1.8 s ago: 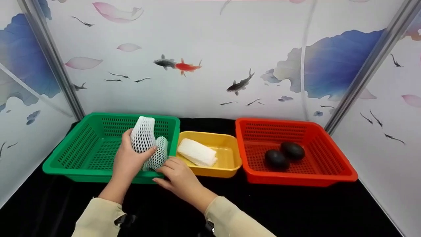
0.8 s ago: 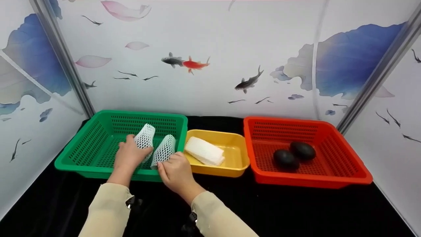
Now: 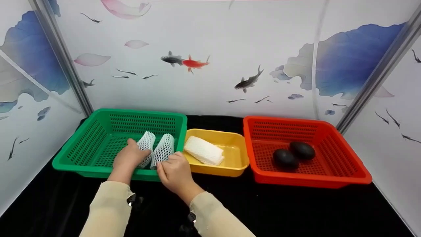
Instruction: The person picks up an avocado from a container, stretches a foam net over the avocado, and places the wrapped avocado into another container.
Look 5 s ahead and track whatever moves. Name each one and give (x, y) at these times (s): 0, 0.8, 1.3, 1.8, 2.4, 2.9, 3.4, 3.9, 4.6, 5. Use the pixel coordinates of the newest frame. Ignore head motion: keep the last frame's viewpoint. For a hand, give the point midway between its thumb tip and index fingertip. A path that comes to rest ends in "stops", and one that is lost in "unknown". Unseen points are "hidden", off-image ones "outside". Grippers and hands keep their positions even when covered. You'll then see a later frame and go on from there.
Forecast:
avocado wrapped in white foam net: (144, 146) (145, 150) (144, 150) (145, 150) (145, 151) (148, 150) (140, 154) stops
left hand: (143, 146) (145, 145) (145, 144) (145, 144) (146, 143) (149, 145) (155, 151) (160, 156) (188, 156) (211, 161)
right hand: (166, 168) (166, 167) (165, 167) (165, 167) (165, 167) (165, 167) (165, 167) (165, 169) (204, 161) (223, 160)

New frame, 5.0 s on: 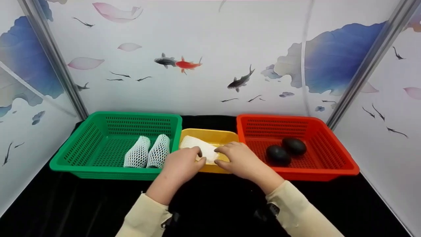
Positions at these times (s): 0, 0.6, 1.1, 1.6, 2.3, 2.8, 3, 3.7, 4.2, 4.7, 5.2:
dark avocado: (278, 155) (278, 155) (278, 155) (278, 155) (273, 152) (271, 155) (271, 156) (269, 156) (270, 153) (272, 147) (268, 143)
left hand: (206, 159) (230, 167) (248, 172) (255, 172) (254, 172) (255, 173) (255, 173) (254, 172) (251, 171) (240, 167) (226, 164)
right hand: (218, 157) (243, 152) (262, 148) (277, 148) (275, 150) (273, 154) (272, 155) (271, 157) (271, 154) (270, 149) (266, 144)

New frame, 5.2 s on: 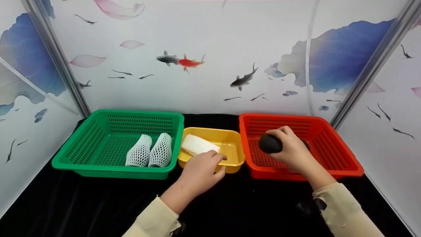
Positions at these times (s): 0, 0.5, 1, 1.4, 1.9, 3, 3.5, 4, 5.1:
dark avocado: (271, 144) (257, 148) (243, 158) (236, 163) (228, 169) (216, 177) stops
left hand: (228, 164) (219, 160) (221, 164) (226, 165) (226, 169) (213, 176) stops
right hand: (269, 144) (257, 149) (244, 159) (238, 164) (231, 170) (224, 178) stops

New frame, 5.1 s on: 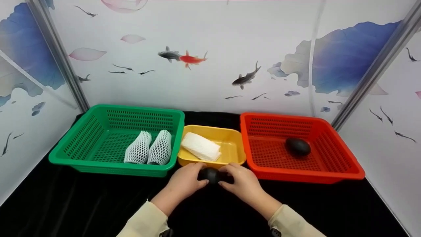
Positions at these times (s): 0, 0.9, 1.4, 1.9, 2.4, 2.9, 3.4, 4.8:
white foam net sleeve: (201, 145) (201, 145) (201, 145) (201, 142) (203, 144) (206, 146) (211, 146) (209, 155)
left hand: (211, 174) (212, 158) (211, 153) (213, 152) (212, 149) (210, 145) (211, 144) (204, 153)
right hand: (223, 178) (231, 165) (243, 151) (242, 153) (242, 153) (239, 156) (231, 158) (228, 159)

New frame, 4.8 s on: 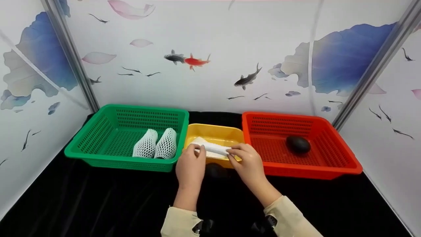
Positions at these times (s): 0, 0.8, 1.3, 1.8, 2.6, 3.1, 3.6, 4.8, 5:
dark avocado: (216, 171) (216, 171) (216, 171) (216, 171) (215, 173) (210, 174) (213, 172) (227, 164) (226, 166)
white foam net sleeve: (211, 148) (202, 146) (198, 149) (197, 153) (193, 157) (192, 156) (192, 156) (184, 153) (183, 154)
left hand: (207, 148) (201, 145) (195, 144) (199, 149) (194, 150) (193, 150) (191, 150) (185, 147) (183, 146)
right hand: (230, 154) (226, 158) (225, 162) (222, 170) (217, 173) (216, 172) (217, 170) (228, 163) (226, 166)

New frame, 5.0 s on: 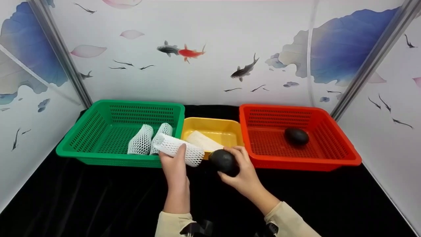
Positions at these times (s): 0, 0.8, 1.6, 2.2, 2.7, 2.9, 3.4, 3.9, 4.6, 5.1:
dark avocado: (224, 161) (219, 164) (216, 164) (208, 165) (204, 164) (202, 163) (204, 159) (208, 160) (211, 157) (212, 153)
white foam net sleeve: (179, 149) (179, 149) (187, 149) (185, 146) (182, 144) (183, 144) (189, 141) (198, 141) (204, 143) (208, 142)
left hand: (179, 142) (178, 140) (190, 143) (194, 143) (192, 143) (191, 142) (197, 139) (208, 142) (214, 143) (216, 143)
right hand: (224, 161) (224, 166) (219, 166) (214, 168) (214, 168) (213, 165) (217, 160) (216, 161) (219, 161) (221, 160)

